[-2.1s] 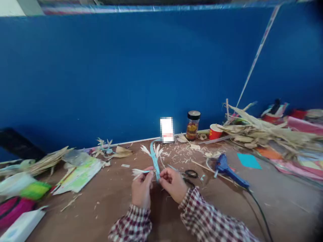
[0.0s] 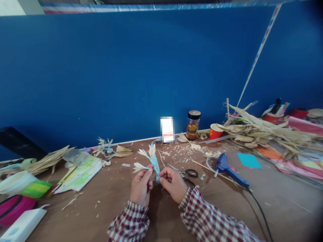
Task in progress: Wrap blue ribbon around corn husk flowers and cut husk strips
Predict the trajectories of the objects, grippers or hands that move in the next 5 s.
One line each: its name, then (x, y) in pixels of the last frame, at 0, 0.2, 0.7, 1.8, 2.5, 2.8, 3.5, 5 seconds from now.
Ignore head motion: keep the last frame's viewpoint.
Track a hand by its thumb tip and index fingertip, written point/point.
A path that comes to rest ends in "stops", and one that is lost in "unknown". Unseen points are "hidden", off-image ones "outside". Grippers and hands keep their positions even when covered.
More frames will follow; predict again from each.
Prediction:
corn husk flower sprig with blue stems: (150, 163) (150, 163) (149, 164) (151, 164) (148, 165) (148, 165) (144, 167) (122, 162)
light blue ribbon: (156, 163) (156, 163) (156, 164) (154, 161) (155, 164) (155, 163) (156, 164) (160, 150)
left hand: (153, 168)/(152, 168) (153, 168)/(151, 168) (153, 169)/(153, 166) (157, 171)/(158, 169) (150, 170)/(150, 166) (151, 171)/(151, 165) (152, 169)/(151, 167) (132, 165)/(131, 161)
right hand: (159, 179)/(160, 177) (159, 179)/(160, 177) (158, 180)/(159, 178) (159, 181)/(159, 178) (156, 184)/(158, 182) (156, 184)/(157, 179) (157, 177)/(158, 181) (186, 127)/(185, 126)

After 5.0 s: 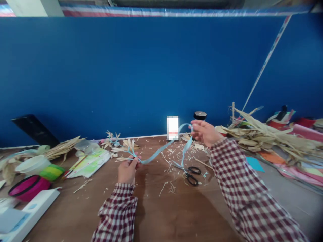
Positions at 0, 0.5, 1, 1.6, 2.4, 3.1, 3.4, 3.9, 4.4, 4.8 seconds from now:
corn husk flower sprig with blue stems: (130, 154) (154, 157) (158, 158) (158, 158) (157, 159) (162, 160) (163, 159) (165, 157) (165, 157) (157, 158)
light blue ribbon: (167, 145) (177, 149) stops
left hand: (139, 157)/(139, 154) (159, 163)/(160, 158) (163, 165)/(162, 160) (162, 163)/(162, 160) (163, 165)/(163, 162) (172, 171)/(165, 171) (170, 170)/(165, 171) (170, 169)/(168, 172) (165, 164)/(164, 165) (164, 165)/(162, 166)
right hand: (193, 125)/(192, 124) (158, 171)/(158, 172) (163, 170)/(164, 175) (164, 170)/(163, 175) (166, 169)/(166, 175) (168, 166)/(168, 172) (168, 164)/(167, 171) (170, 165)/(168, 169) (170, 165)/(168, 167) (165, 173)/(164, 174)

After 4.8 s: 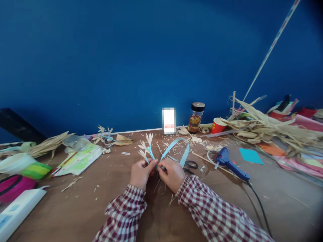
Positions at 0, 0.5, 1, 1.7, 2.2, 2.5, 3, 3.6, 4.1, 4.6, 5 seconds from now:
corn husk flower sprig with blue stems: (150, 153) (151, 154) (152, 154) (152, 154) (152, 154) (156, 152) (155, 154) (152, 153) (158, 154) stops
left hand: (158, 160)/(156, 161) (159, 163)/(156, 162) (160, 162)/(157, 164) (160, 162)/(158, 164) (159, 162)/(157, 164) (159, 161)/(160, 163) (160, 163)/(159, 164) (160, 163)/(157, 163) (163, 163)/(163, 160) (163, 164)/(157, 159) (161, 163)/(160, 159)
right hand: (159, 168)/(158, 169) (159, 169)/(159, 172) (162, 169)/(162, 174) (162, 169)/(162, 173) (161, 168)/(159, 173) (164, 164)/(163, 167) (162, 166)/(159, 167) (162, 166)/(158, 168) (163, 156)/(163, 160) stops

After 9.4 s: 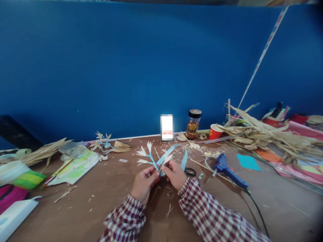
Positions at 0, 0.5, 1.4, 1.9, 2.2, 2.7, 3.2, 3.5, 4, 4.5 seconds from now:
right hand: (162, 166)/(162, 167) (162, 165)/(160, 166) (159, 169)/(160, 172) (158, 169)/(158, 173) (158, 171)/(158, 174) (160, 170)/(158, 170) stops

